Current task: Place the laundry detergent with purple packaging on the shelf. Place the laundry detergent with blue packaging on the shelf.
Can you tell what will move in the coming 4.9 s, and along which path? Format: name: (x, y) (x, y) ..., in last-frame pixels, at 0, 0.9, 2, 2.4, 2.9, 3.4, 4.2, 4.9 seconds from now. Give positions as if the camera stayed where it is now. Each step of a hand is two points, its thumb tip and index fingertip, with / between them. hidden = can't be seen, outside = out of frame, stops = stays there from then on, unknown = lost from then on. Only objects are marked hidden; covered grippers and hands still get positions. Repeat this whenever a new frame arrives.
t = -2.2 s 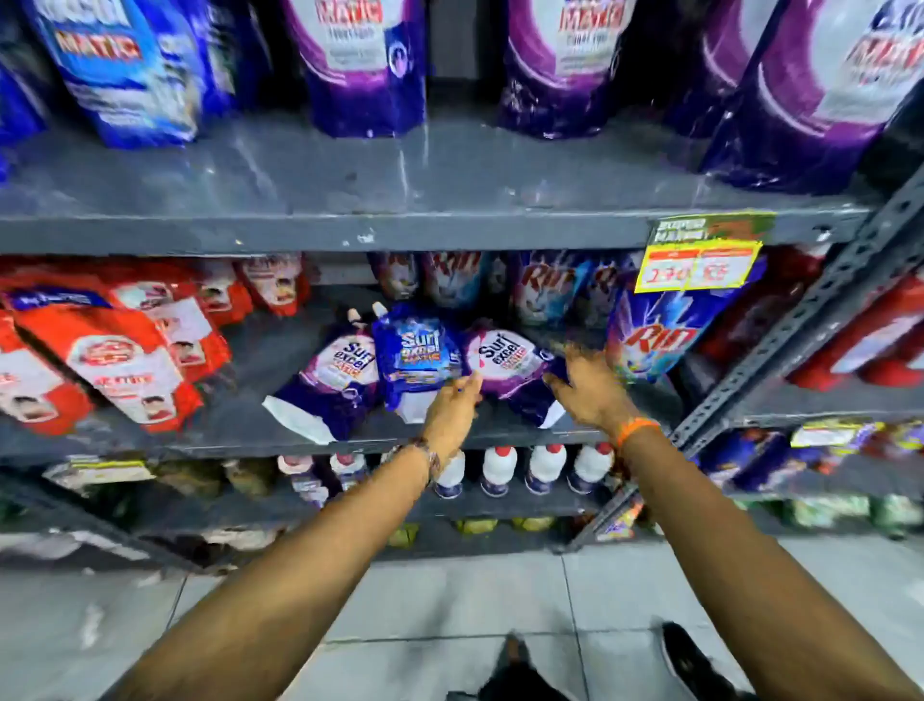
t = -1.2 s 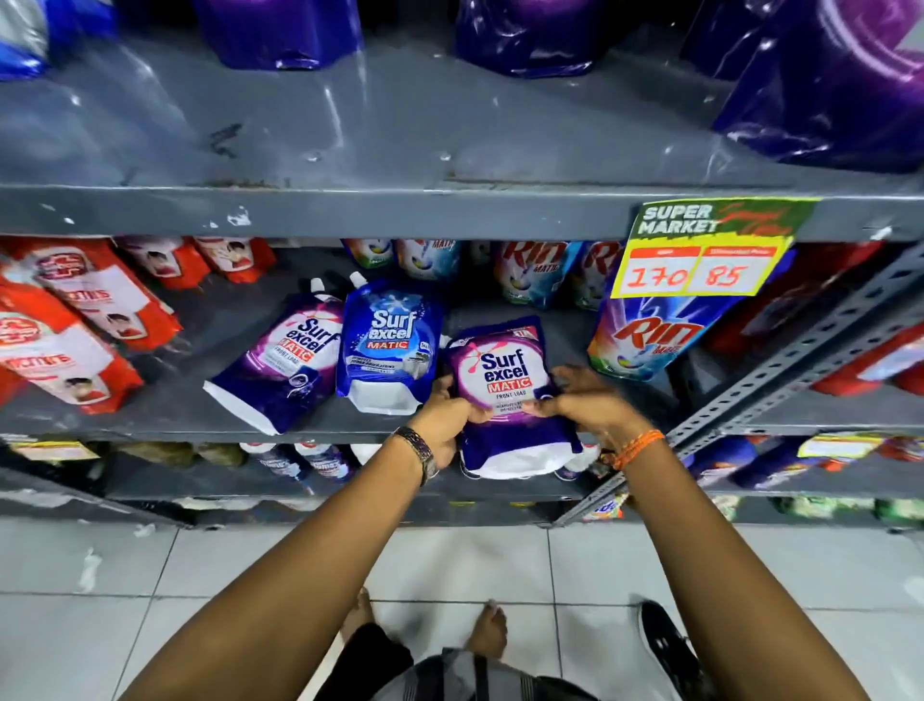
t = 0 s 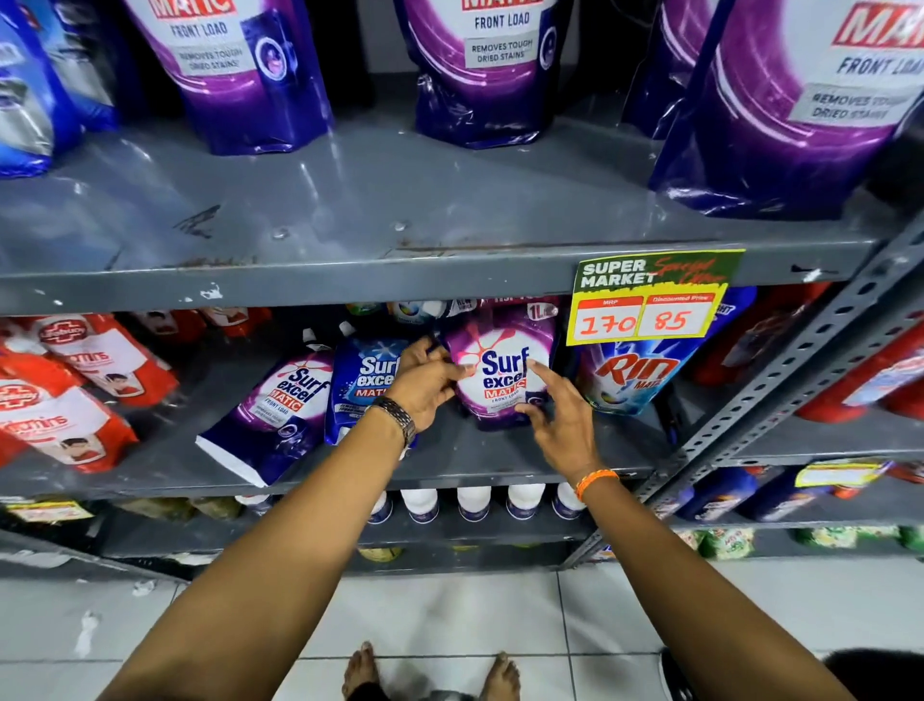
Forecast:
blue Surf Excel detergent pouch: (367, 384) (371, 393) (352, 375) (364, 363) (354, 359) stops
purple Surf Excel detergent pouch: (277, 412) (277, 412) (277, 412) (277, 412) (296, 414) (266, 406) (213, 356) (194, 365)
left hand: (475, 378)/(463, 345) (332, 393)/(319, 372) (336, 364)/(326, 344) (345, 360)/(335, 341) (267, 398)/(253, 383) (220, 432)/(206, 387) (185, 399)/(133, 345) (333, 456)/(325, 419)
right hand: (522, 404)/(530, 360) (392, 432)/(425, 402) (368, 427)/(414, 349) (394, 403)/(425, 341) (289, 441)/(302, 427) (252, 455)/(286, 393) (250, 392)/(260, 333) (498, 454)/(497, 433)

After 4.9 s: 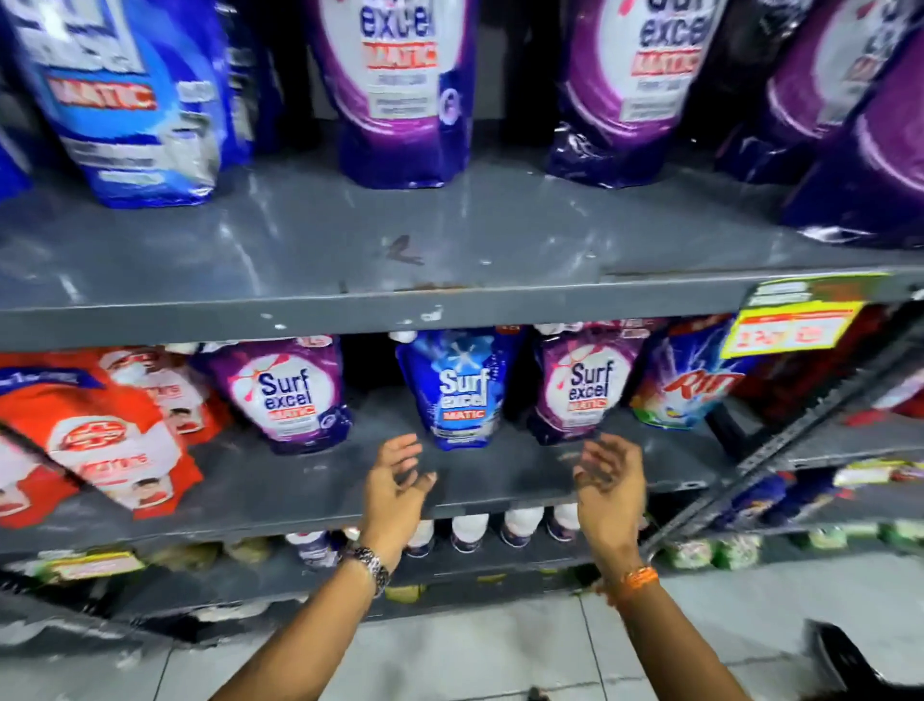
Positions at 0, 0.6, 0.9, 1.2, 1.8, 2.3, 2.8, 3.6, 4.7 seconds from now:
purple Surf Excel detergent pouch: (588, 380) (583, 378) (578, 389) (514, 434) (273, 438) (265, 442) stops
blue Surf Excel detergent pouch: (461, 386) (461, 386) (461, 386) (461, 386) (461, 386) (461, 386) (458, 386) (448, 465) (84, 79)
left hand: (433, 480)/(419, 444) (572, 429)/(525, 372) (560, 442)/(518, 382) (494, 494)/(463, 428) (279, 499)/(238, 440) (275, 515)/(209, 472) (460, 458)/(404, 392) (453, 543)/(405, 453) (63, 257)/outside
right hand: (591, 468)/(591, 448) (588, 432)/(594, 371) (588, 439)/(593, 379) (530, 483)/(534, 426) (317, 485)/(310, 414) (379, 476)/(380, 412) (485, 410)/(509, 342) (479, 498)/(485, 452) (73, 96)/outside

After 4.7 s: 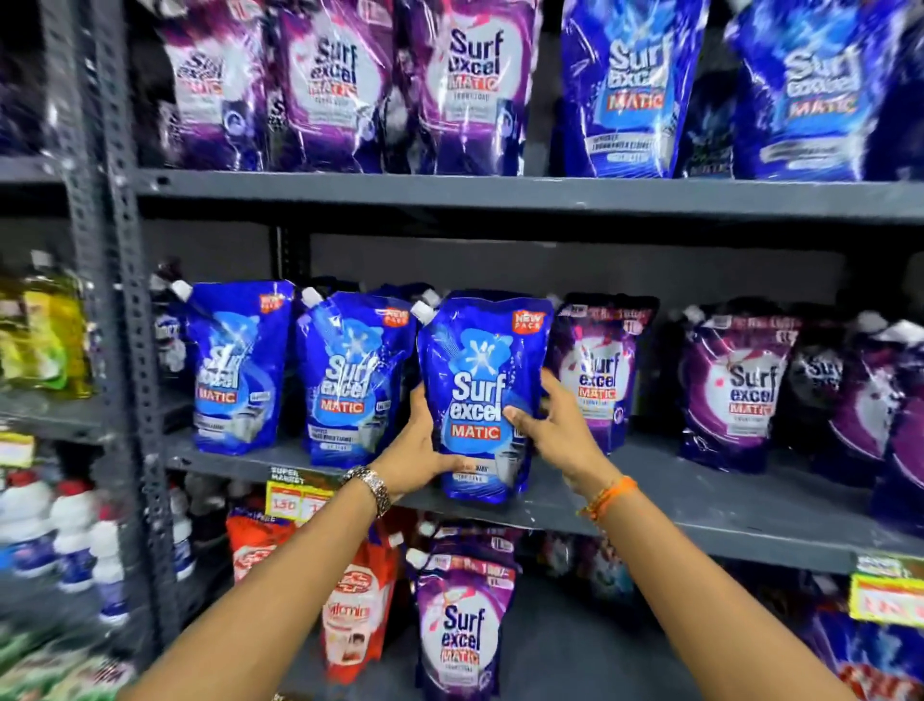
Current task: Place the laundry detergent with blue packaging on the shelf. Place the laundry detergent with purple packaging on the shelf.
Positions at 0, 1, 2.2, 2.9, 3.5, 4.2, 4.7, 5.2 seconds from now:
purple Surf Excel detergent pouch: (462, 626) (462, 626) (483, 662) (635, 442) (627, 402) (621, 426) stops
purple Surf Excel detergent pouch: (474, 542) (474, 542) (474, 542) (474, 542) (474, 542) (474, 542) (465, 578) (477, 602)
left hand: (472, 466)/(436, 375) (425, 562)/(399, 518) outside/(450, 657) (643, 535)/(582, 455) (638, 474)/(585, 411) (522, 629)/(493, 574) (472, 656)/(423, 589) (478, 662)/(443, 608)
right hand: (508, 413)/(512, 376) (556, 540)/(567, 515) (544, 623)/(540, 643) (718, 369)/(713, 395) (693, 347)/(698, 365) (686, 535)/(687, 535) (499, 584)/(518, 557) (510, 596)/(507, 585)

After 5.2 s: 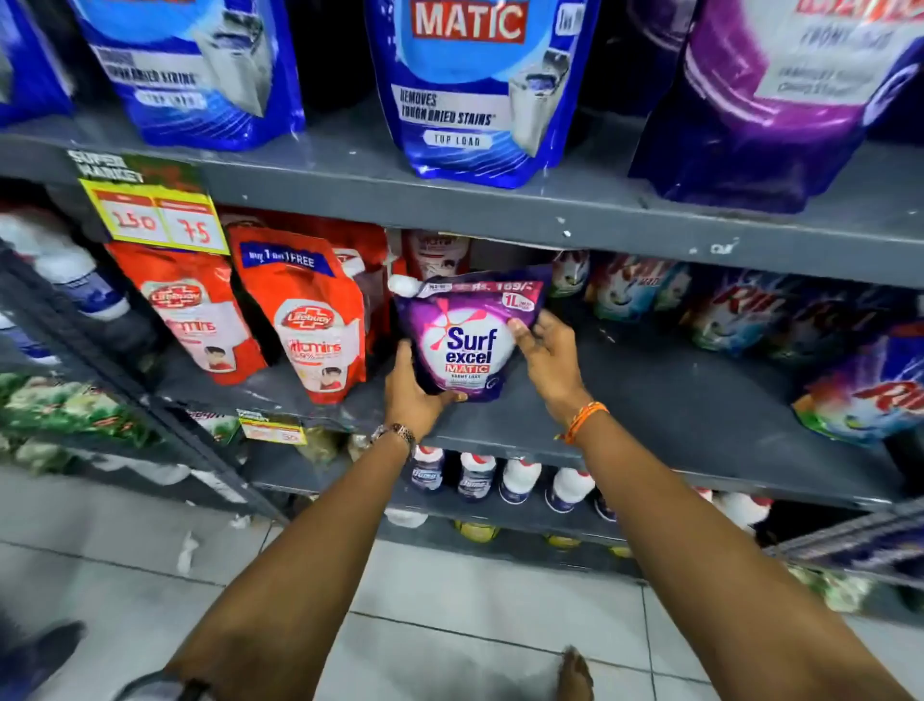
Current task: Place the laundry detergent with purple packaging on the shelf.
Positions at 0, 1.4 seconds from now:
purple Surf Excel detergent pouch: (469, 337) outside
left hand: (472, 390)/(429, 340) outside
right hand: (511, 327)/(507, 315) outside

